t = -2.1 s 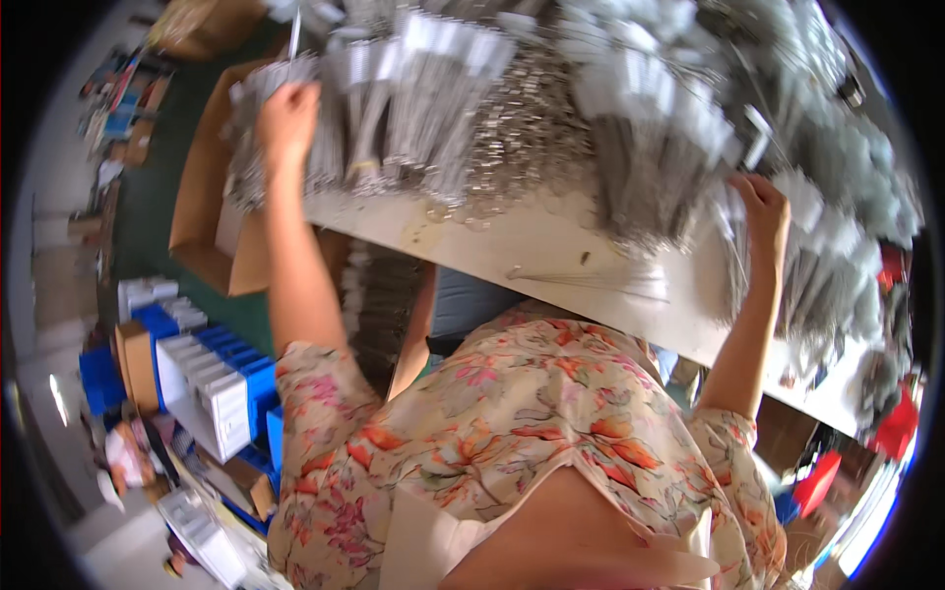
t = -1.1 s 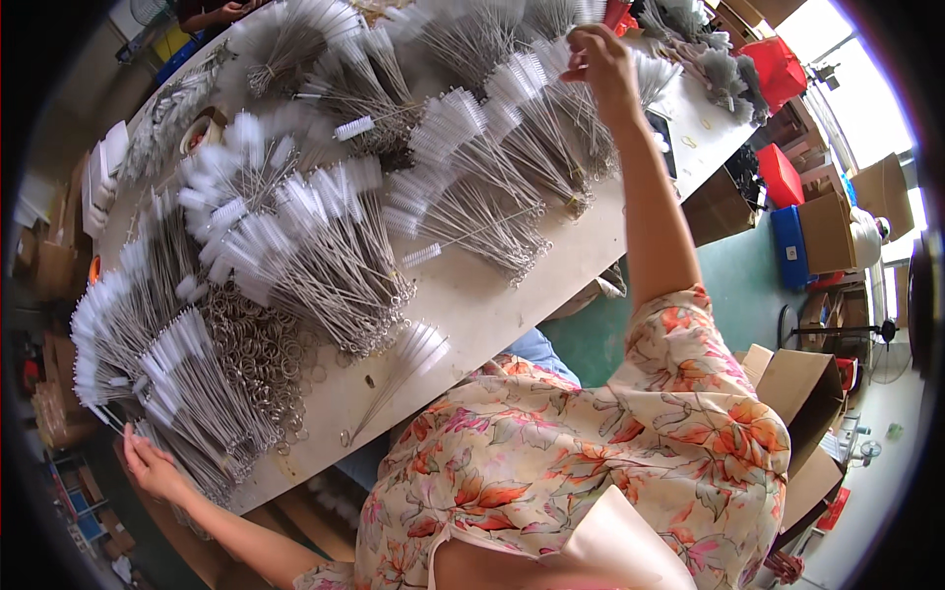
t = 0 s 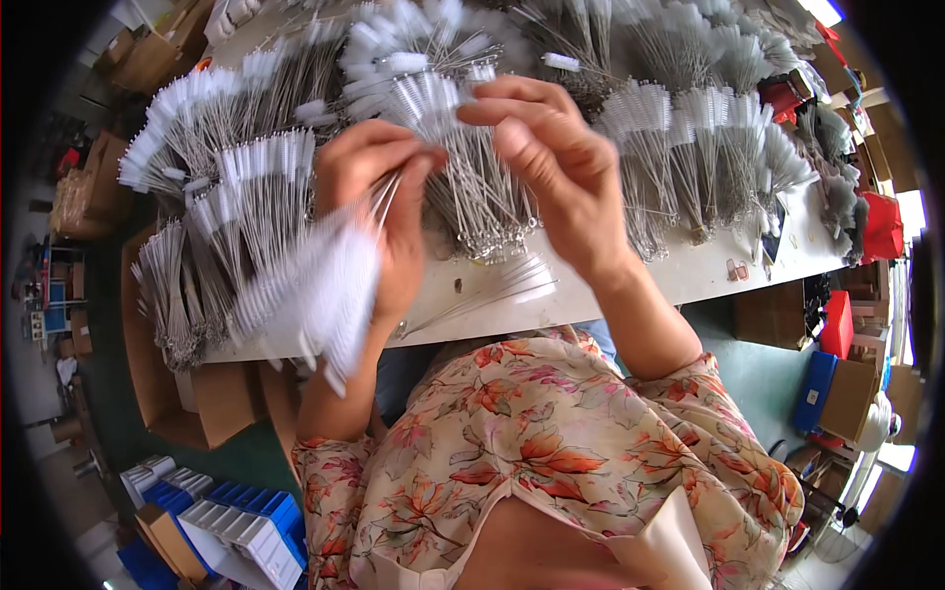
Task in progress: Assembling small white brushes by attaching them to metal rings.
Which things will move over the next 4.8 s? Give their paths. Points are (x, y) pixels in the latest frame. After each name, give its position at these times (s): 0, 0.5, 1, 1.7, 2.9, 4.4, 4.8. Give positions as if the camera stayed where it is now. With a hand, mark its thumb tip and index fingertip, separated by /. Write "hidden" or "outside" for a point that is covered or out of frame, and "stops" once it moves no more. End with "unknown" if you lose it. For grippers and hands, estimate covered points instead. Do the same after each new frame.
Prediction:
white wire brush set on a metal ring: (484, 298) (484, 298) (484, 298) (434, 308) (373, 179) (315, 240) (305, 264)
bunch of small white wire brushes: (354, 243) (415, 198) (439, 271) (544, 269) (501, 69) (306, 166) (292, 199)
left hand: (425, 155)/(421, 144) (434, 257)/(278, 100) (437, 294)/(427, 265) (376, 310)/(373, 308) (259, 214)/(259, 118) (248, 166)/(268, 152) (246, 203)/(274, 185)
right hand: (499, 137)/(470, 116) (445, 199)/(432, 215) (436, 267)/(446, 292) (459, 299)/(452, 293) (513, 64)/(489, 82) (314, 162)/(317, 168) (305, 193)/(305, 193)

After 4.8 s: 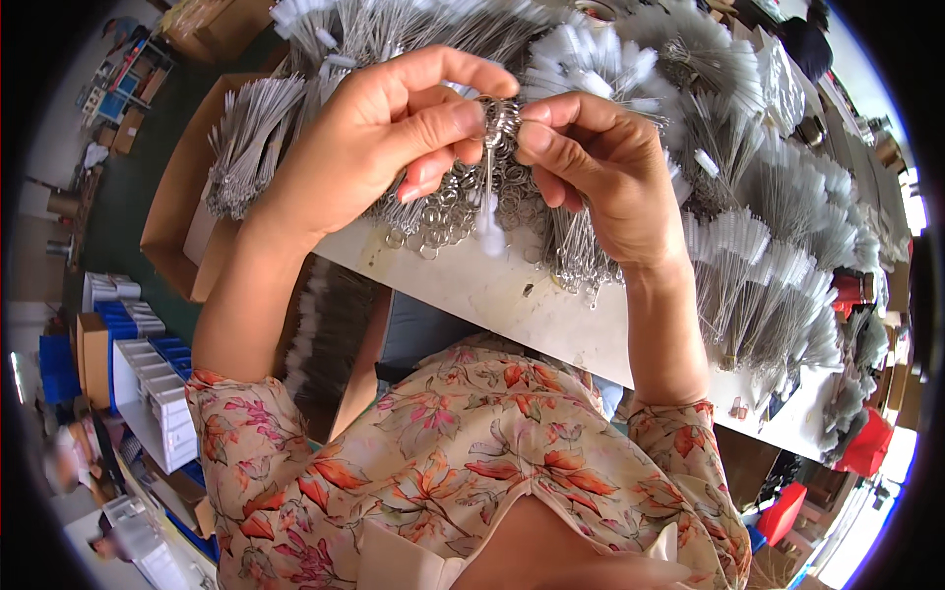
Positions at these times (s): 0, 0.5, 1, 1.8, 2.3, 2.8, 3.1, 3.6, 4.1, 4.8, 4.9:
white wire brush set on a metal ring: (489, 184) (351, 217) (256, 331) hidden hidden hidden hidden hidden hidden hidden hidden
bunch of white wire brushes: hidden hidden hidden hidden hidden hidden hidden (718, 75) (717, 192) (703, 116) (712, 108)
left hand: (481, 97)/(503, 103) (319, 117)/(350, 117) (253, 268)/(261, 274) (365, 306)/(365, 302) (360, 18)/(359, 13) (394, 16)/(382, 13) (389, 14)/(378, 12) (499, 35)/(492, 34) outside (344, 142)/(368, 147) (347, 154)/(370, 161)
right hand: (531, 130)/(521, 129) (368, 177)/(377, 163) (403, 262)/(410, 260) (413, 283)/(418, 280) (489, 267)/(493, 263) (659, 103)/(656, 99) (611, 112)/(607, 108) (712, 14)/(708, 21) (722, 200)/(725, 195) (701, 136)/(708, 132) (702, 133)/(714, 131)

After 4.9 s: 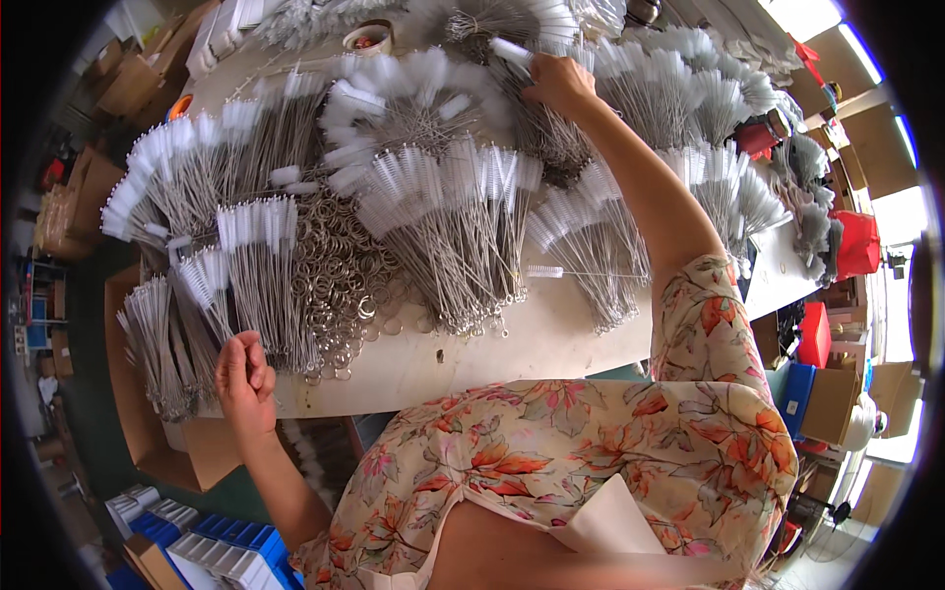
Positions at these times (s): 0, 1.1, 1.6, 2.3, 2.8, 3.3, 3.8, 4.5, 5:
bunch of white wire brushes: (524, 59) (403, 329) (642, 268) (527, 354) (406, 337) (436, 379) (506, 335) (377, 363) (479, 355)
metal split ring: hidden hidden hidden hidden (384, 338) (384, 368) (390, 389) (371, 371) (389, 385)
left hand: (231, 342)/(251, 336) (425, 273)/(426, 274) (461, 372)/(459, 352) (439, 372)/(437, 359) (372, 328)/(371, 318) (374, 356)/(377, 346) (379, 393)/(386, 366) (371, 376)/(360, 349) (322, 324)/(328, 310)
right hand: (526, 91)/(537, 80) (485, 250)/(460, 254) (569, 310)/(575, 308) (503, 376)/(507, 376) (410, 347)/(406, 348) (401, 394)/(396, 386) (420, 397)/(411, 395) (385, 374)/(382, 374) (410, 382)/(406, 381)

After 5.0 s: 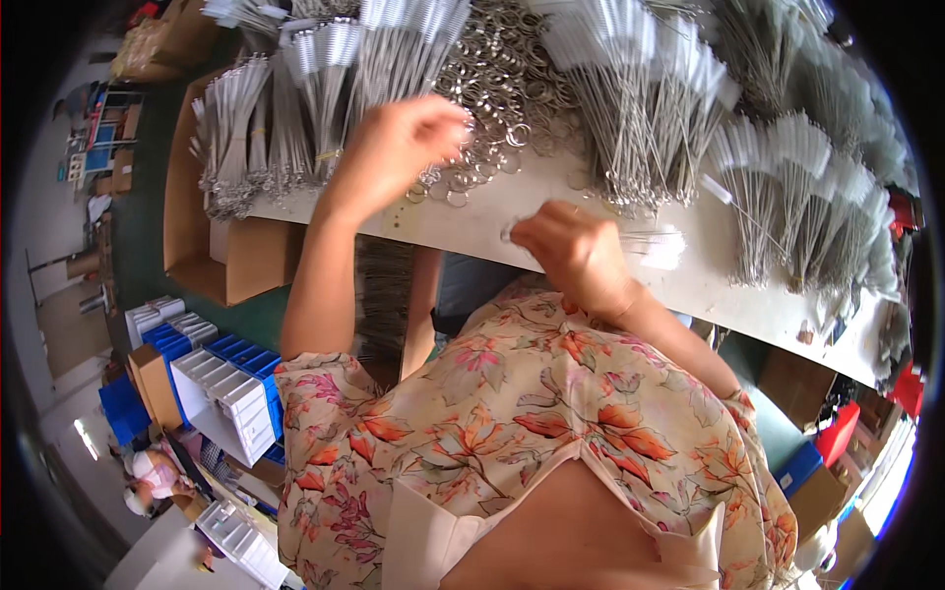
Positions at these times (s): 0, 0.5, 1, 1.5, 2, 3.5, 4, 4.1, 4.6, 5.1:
bunch of white wire brushes: (620, 242) (584, 241) (584, 241) (584, 241) (584, 241) (584, 241) (584, 241) (584, 241) (584, 241) (647, 248)
metal split ring: (508, 233) (492, 242) (492, 242) (492, 242) (492, 242) (492, 242) (492, 242) (492, 242) (492, 242) (501, 211)
bunch of small white wire brushes: hidden hidden hidden (753, 184) (804, 186) (568, 212) (599, 203) (597, 191) (783, 307) (525, 236)
left hand: (455, 132)/(466, 121) (354, 69)/(338, 78) (362, 48)/(355, 53) (264, 87)/(267, 93) (239, 125)/(242, 121) (638, 134)/(646, 112) (640, 320)/(669, 74) (623, 280)/(651, 143) (493, 225)/(474, 215) (490, 202)/(506, 184)
right hand: (532, 240)/(530, 236) (663, 96)/(664, 92) (707, 75)/(705, 72) (753, 200)/(759, 182) (797, 186)/(798, 181) (689, 111)/(653, 91) (592, 178)/(574, 195) (611, 192)/(593, 204) (711, 276)/(712, 274) (541, 239)/(535, 231)

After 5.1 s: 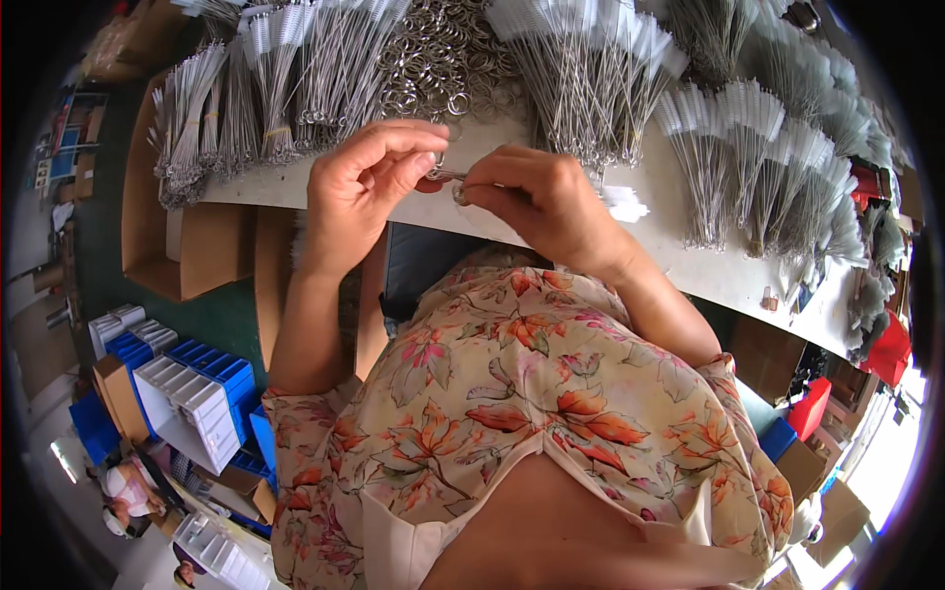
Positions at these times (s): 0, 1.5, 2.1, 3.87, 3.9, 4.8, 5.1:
bunch of white wire brushes: (591, 199) (513, 127) (507, 142) hidden hidden hidden hidden
metal split ring: (436, 164) (493, 68) (467, 77) hidden hidden hidden hidden
bunch of small white wire brushes: (464, 193) (520, 87) (506, 89) hidden hidden hidden hidden
left hand: (425, 158)/(442, 139) (483, 68)/(489, 65) (468, 62)/(495, 60) (373, 274)/(373, 271) (370, 266)/(370, 262) outside outside
right hand: (480, 196)/(473, 188) (537, 95)/(524, 89) (523, 106)/(508, 97) (436, 199)/(431, 194) (438, 199)/(433, 194) outside outside

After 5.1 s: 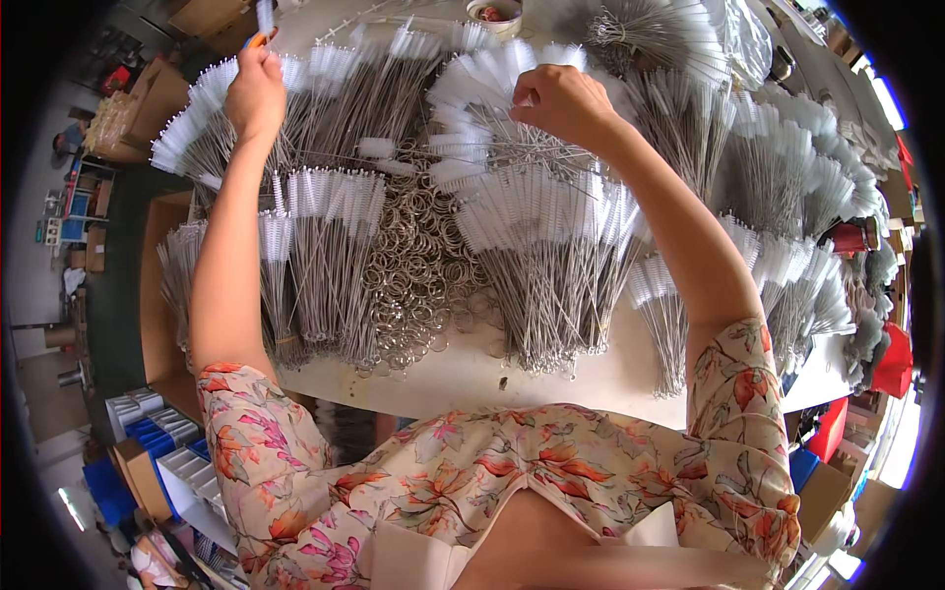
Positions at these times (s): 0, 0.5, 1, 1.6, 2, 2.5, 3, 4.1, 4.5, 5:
bunch of white wire brushes: hidden hidden (666, 99) (768, 112) (817, 126) (776, 187) (572, 422) (567, 457) (613, 396) (535, 437)
left hand: (273, 56)/(266, 60) (358, 84)/(349, 86) (352, 85)/(344, 88) (272, 102)/(284, 88) (292, 227)/(317, 229) (591, 266)/(612, 239) (591, 393)/(597, 399) (546, 448)/(547, 440) (477, 335)/(477, 328) (488, 392)/(487, 379)
right hand: (520, 109)/(525, 98) (704, 27)/(687, 40) (665, 126)/(671, 121) (812, 122)/(805, 126) (787, 143)/(795, 144) (758, 190)/(727, 155) (628, 324)/(607, 327) (558, 440)/(558, 447) (546, 392)/(548, 388) (501, 433)/(501, 421)

